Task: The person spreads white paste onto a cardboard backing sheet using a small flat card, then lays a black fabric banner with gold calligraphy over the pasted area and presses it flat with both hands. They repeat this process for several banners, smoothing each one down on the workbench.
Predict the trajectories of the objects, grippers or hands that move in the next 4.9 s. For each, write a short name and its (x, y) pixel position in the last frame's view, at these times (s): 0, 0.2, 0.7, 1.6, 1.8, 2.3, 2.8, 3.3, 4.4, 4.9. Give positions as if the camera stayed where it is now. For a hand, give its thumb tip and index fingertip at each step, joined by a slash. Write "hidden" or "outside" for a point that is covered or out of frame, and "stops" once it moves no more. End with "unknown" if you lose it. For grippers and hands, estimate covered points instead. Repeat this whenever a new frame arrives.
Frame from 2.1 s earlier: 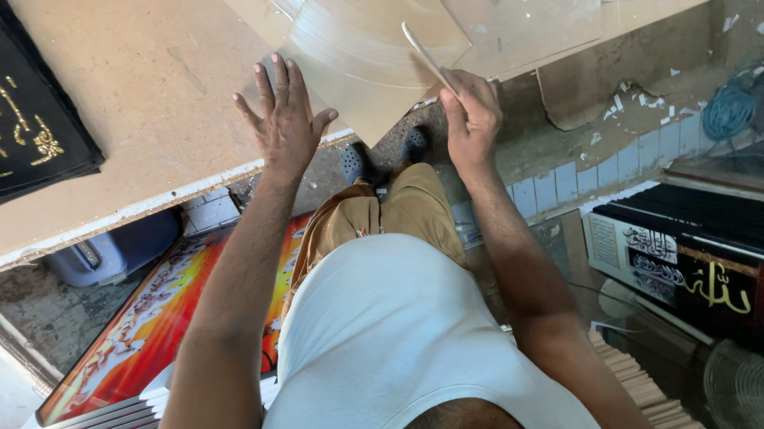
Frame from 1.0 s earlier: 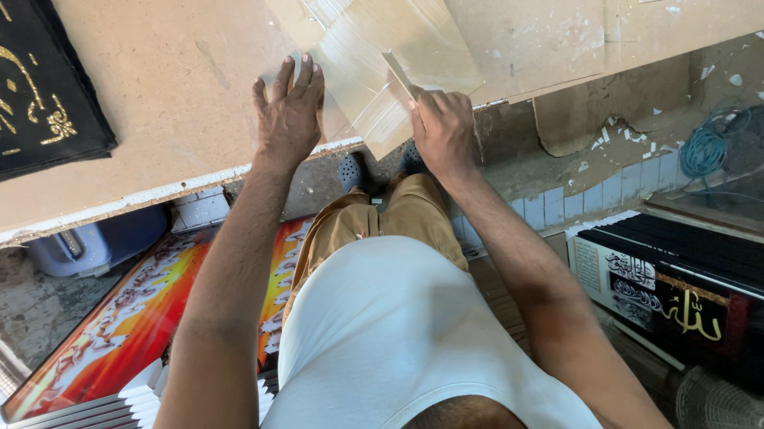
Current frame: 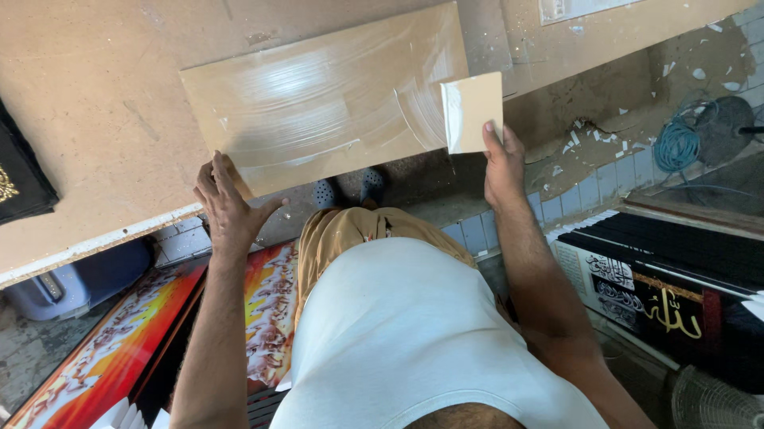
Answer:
small flat spreader card: (473, 113) (440, 92) (448, 84) (338, 170) (458, 65) (531, 13) (543, 14) stops
brown cardboard backing sheet: (328, 98) (329, 89) (325, 91) (330, 82) (330, 83) (298, 79) stops
black fabric banner with gold calligraphy: (17, 173) (17, 173) (17, 173) (17, 173) (17, 173) (17, 173) (17, 173) outside outside outside
left hand: (286, 203)/(215, 156) (286, 195)/(223, 154) (287, 191)/(225, 151) (288, 184)/(222, 145) (288, 186)/(230, 150) (194, 168)/(138, 155) (89, 192)/(44, 188) outside (86, 229)/(72, 235) (64, 224)/outside
right hand: (491, 126)/(485, 118) (452, 124)/(454, 112) (442, 121)/(440, 113) (369, 173)/(364, 166) (466, 80)/(467, 78) (542, 24)/(520, 33) (512, 69)/(500, 73) (441, 95)/(434, 93) (76, 114)/(136, 98) (82, 186)/(78, 175)

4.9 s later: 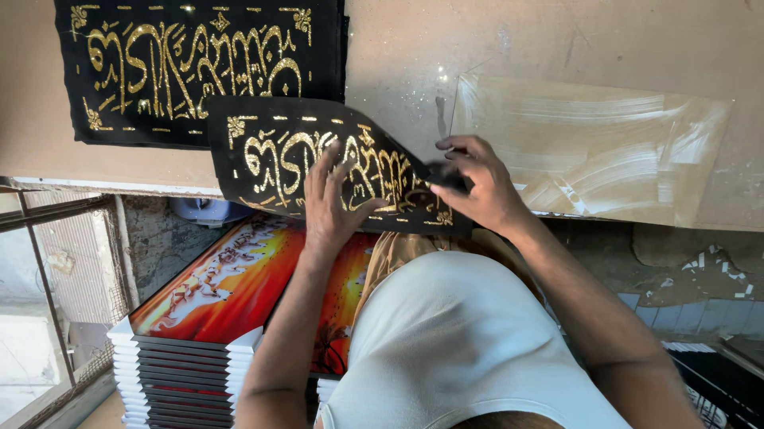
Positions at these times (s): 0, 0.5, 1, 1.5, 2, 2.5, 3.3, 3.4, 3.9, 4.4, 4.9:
black fabric banner with gold calligraphy: (334, 167) (575, 238) (755, 295) (756, 249) (665, 177) (669, 156) (708, 152) (707, 152) (714, 151) (678, 159) (681, 159)
left hand: (389, 207)/(353, 159) (546, 235)/(540, 221) (526, 208)/(533, 199) (488, 191)/(487, 180) (478, 103)/(470, 101) (481, 84)/(475, 77) (488, 75)/(482, 75) (486, 72)/(478, 81) (478, 76)/(471, 87) (464, 91)/(464, 97) (479, 86)/(481, 93)
right hand: (441, 189)/(451, 181) (617, 258)/(627, 251) outside outside (754, 130)/(758, 132) outside outside outside outside outside outside

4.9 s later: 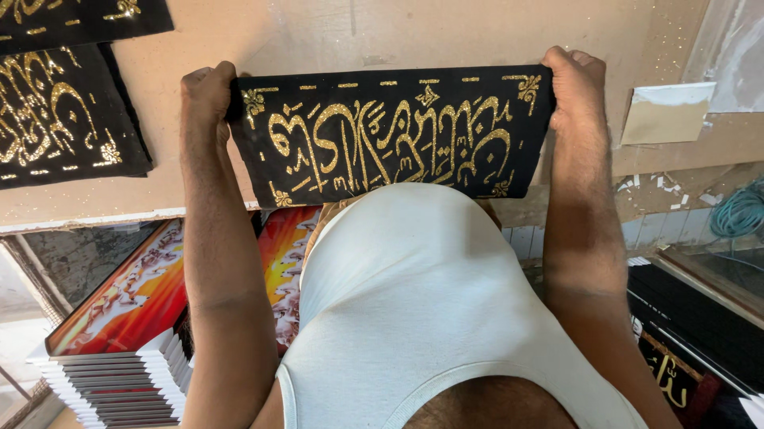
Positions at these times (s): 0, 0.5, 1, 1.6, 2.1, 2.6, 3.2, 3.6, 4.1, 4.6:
black fabric banner with gold calligraphy: (392, 138) (382, 132) (382, 129) (383, 129) (381, 136) (381, 127) (380, 103) (406, 102) (383, 105) (382, 108)
left hand: (230, 73)/(231, 82) (219, 73)/(216, 79) (220, 66)/(215, 74) (219, 62)/(217, 74) (223, 68)/(226, 75) (236, 116)/(234, 120) (183, 72)/(215, 64) (206, 73)/(234, 72) (270, 90)/(231, 71) (279, 179)/(265, 129)
right hand: (549, 56)/(549, 63) (551, 49)/(557, 55) (557, 43)/(558, 54) (557, 41)/(552, 57) (543, 46)/(546, 54) (543, 103)/(538, 105) (600, 62)/(571, 56) (595, 55)/(571, 47) (540, 79)/(555, 67) (462, 117)/(502, 74)

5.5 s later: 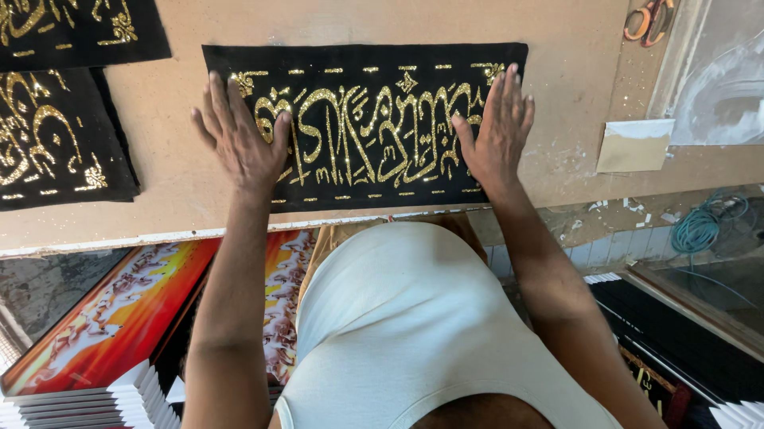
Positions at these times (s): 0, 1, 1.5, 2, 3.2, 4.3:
black fabric banner with gold calligraphy: (368, 131) (379, 163) (366, 180) (371, 178) (382, 177) (373, 167)
left hand: (285, 111)/(229, 82) (318, 239)/(285, 180) (307, 260)/(284, 198) (304, 261)/(286, 194) (253, 144)/(233, 134) (252, 126)/(227, 113)
right hand: (454, 117)/(502, 76) (448, 125)/(491, 76) (441, 139)/(481, 93) (473, 222)/(469, 189) (317, 142)/(322, 86) (270, 135)/(282, 110)

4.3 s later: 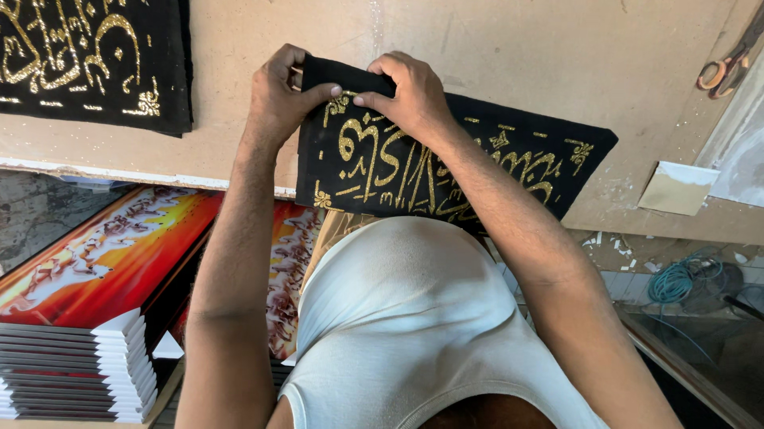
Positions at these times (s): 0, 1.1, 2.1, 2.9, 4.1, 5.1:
black fabric banner with gold calligraphy: (448, 157) (461, 168) (456, 160) (453, 137) (452, 144) (379, 175)
left hand: (337, 89)/(313, 69) (333, 87)/(334, 94) (324, 75)/(328, 81) (390, 114)/(354, 59) (392, 166)/(363, 113) (365, 229)/(363, 220)
right hand: (355, 102)/(373, 79) (371, 90)/(397, 105) (585, 110)/(588, 112) (522, 143)/(579, 104) (476, 187)/(524, 143) (447, 249)/(490, 202)

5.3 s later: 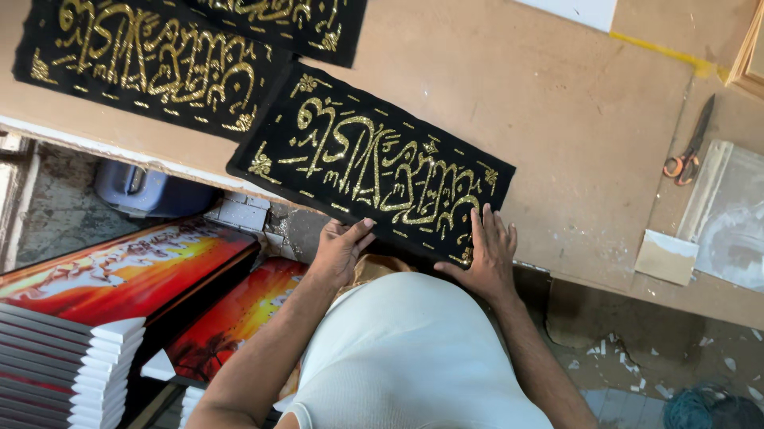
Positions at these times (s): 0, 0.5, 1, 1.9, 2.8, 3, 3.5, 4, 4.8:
small flat spreader card: (666, 257) (666, 257) (666, 257) (666, 257) (670, 257) (705, 276) outside (724, 276) outside
black fabric banner with gold calligraphy: (376, 164) outside outside outside hidden hidden hidden hidden hidden
left hand: (366, 221)/(361, 215) (210, 35)/(203, 28) outside outside (493, 212)/(485, 174) (521, 228)/(519, 189) (575, 212)/(569, 177) (642, 184)/(642, 151) outside/(757, 65)
right hand: (439, 266)/(479, 212) (397, 142)/(426, 117) (374, 154)/(420, 122) (383, 148)/(419, 120) (659, 259)/(699, 277) (701, 283)/(702, 281) outside (746, 288)/(736, 280) outside

